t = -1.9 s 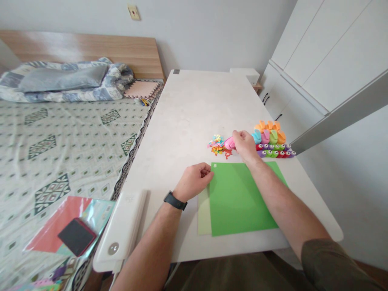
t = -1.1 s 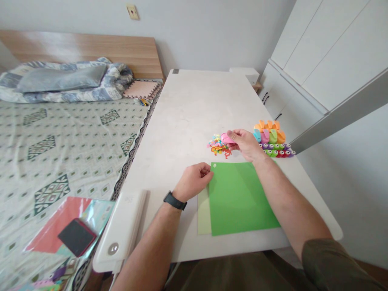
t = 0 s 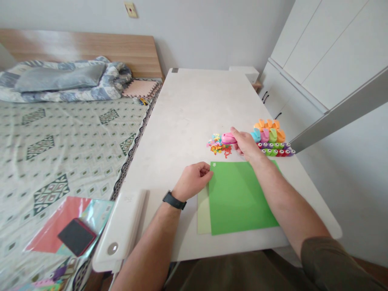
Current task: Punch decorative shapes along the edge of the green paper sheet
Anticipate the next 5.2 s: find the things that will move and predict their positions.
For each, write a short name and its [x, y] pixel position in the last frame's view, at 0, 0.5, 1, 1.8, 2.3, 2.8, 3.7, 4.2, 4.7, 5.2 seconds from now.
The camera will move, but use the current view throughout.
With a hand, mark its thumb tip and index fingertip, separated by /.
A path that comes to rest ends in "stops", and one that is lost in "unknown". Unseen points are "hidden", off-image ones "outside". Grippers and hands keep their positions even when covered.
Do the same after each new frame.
pink craft punch: [229, 138] [230, 136] [230, 138] [237, 131] [239, 131] [237, 132] [225, 143] [216, 154] [210, 156] [205, 152]
left hand: [212, 173]/[211, 175] [212, 173]/[212, 175] [213, 174]/[212, 175] [213, 173]/[212, 175] [213, 174]/[212, 175] [212, 174]/[212, 176] [214, 170]/[209, 167] [216, 169]/[208, 156] [213, 162]/[210, 156] [202, 153]/[205, 153]
right hand: [232, 127]/[232, 140] [232, 126]/[233, 139] [233, 126]/[235, 138] [241, 124]/[235, 137] [241, 124]/[235, 138] [241, 122]/[233, 137] [227, 129]/[228, 148] [215, 139]/[220, 158] [213, 140]/[218, 160] [225, 136]/[221, 153]

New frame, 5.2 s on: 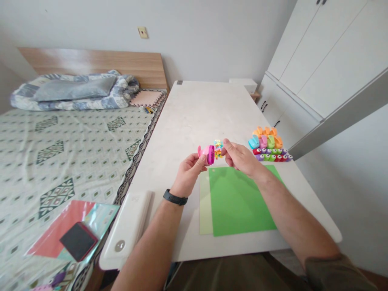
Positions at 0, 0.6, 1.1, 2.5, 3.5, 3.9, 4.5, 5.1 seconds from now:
pink craft punch: [207, 154] [206, 153] [192, 142] [166, 135] [171, 136] stops
bright green paper sheet: [246, 199] [246, 199] [246, 199] [246, 199] [251, 200] [251, 205] [253, 209] [253, 206]
pale green paper sheet: [206, 205] [206, 205] [206, 205] [206, 205] [211, 204] [212, 211] [214, 215] [213, 212]
left hand: [205, 156]/[207, 157] [199, 153]/[205, 159] [194, 141]/[193, 145] [172, 136]/[161, 139] [216, 177]/[208, 164] [218, 184]/[208, 171] [218, 183]/[212, 178] [218, 176]/[214, 174]
right hand: [225, 141]/[222, 157] [231, 161]/[232, 170] [224, 180]/[227, 170] [224, 183]/[228, 173] [232, 178]/[237, 168] [235, 185]/[241, 174] [237, 188]/[243, 178] [237, 178]/[240, 169]

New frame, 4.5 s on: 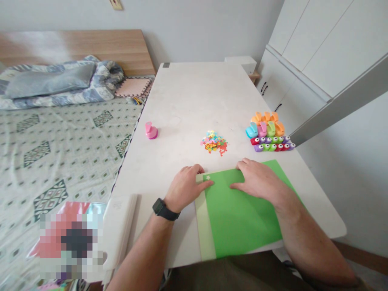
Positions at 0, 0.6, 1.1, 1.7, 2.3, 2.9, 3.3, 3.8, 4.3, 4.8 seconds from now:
pale green paper sheet: [204, 221] [203, 217] stops
left hand: [211, 181]/[204, 176] [210, 173]/[206, 172] [210, 171]/[208, 166] [211, 173]/[208, 165] [215, 177]/[209, 165] [209, 170]/[208, 164] [204, 168]/[207, 166] stops
right hand: [232, 186]/[239, 173] [231, 174]/[236, 163] stops

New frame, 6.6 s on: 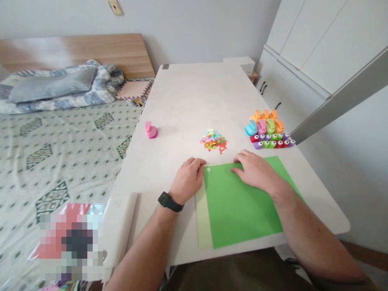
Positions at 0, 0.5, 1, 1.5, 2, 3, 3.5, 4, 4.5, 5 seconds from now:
left hand: [204, 166]/[207, 166] [203, 167]/[206, 165] [196, 166]/[204, 163] [194, 169]/[203, 162] [193, 169]/[203, 164] [197, 169]/[204, 165] [210, 175]/[207, 166] stops

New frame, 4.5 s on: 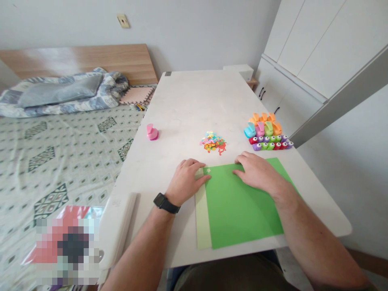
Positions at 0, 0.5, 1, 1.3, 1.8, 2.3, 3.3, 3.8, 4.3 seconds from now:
orange craft punch: hidden hidden hidden hidden hidden hidden hidden [239, 110] [216, 149]
left hand: [209, 176]/[207, 167] [210, 176]/[207, 169] [210, 176]/[207, 171] [210, 176]/[208, 173] [214, 186]/[213, 166] [214, 187]/[212, 190] [214, 178]/[203, 187] [214, 178]/[204, 187] [214, 176]/[209, 185]
right hand: [234, 171]/[236, 166] [234, 171]/[236, 166] [234, 171]/[236, 166] [234, 171]/[237, 166] [236, 172]/[233, 169] [242, 175]/[239, 174] [252, 115]/[260, 114] [241, 106]/[245, 106] [216, 148]/[221, 141]

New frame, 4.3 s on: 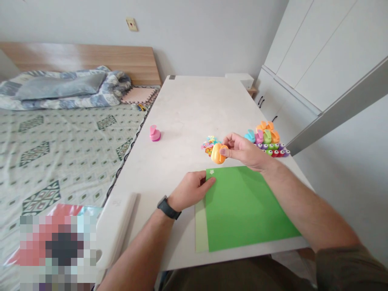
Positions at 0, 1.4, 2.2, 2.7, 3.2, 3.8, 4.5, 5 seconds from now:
orange craft punch: [219, 154] [219, 160] [218, 166] stops
right hand: [220, 152]/[224, 146] [220, 159]/[215, 152] [218, 167]/[212, 159] stops

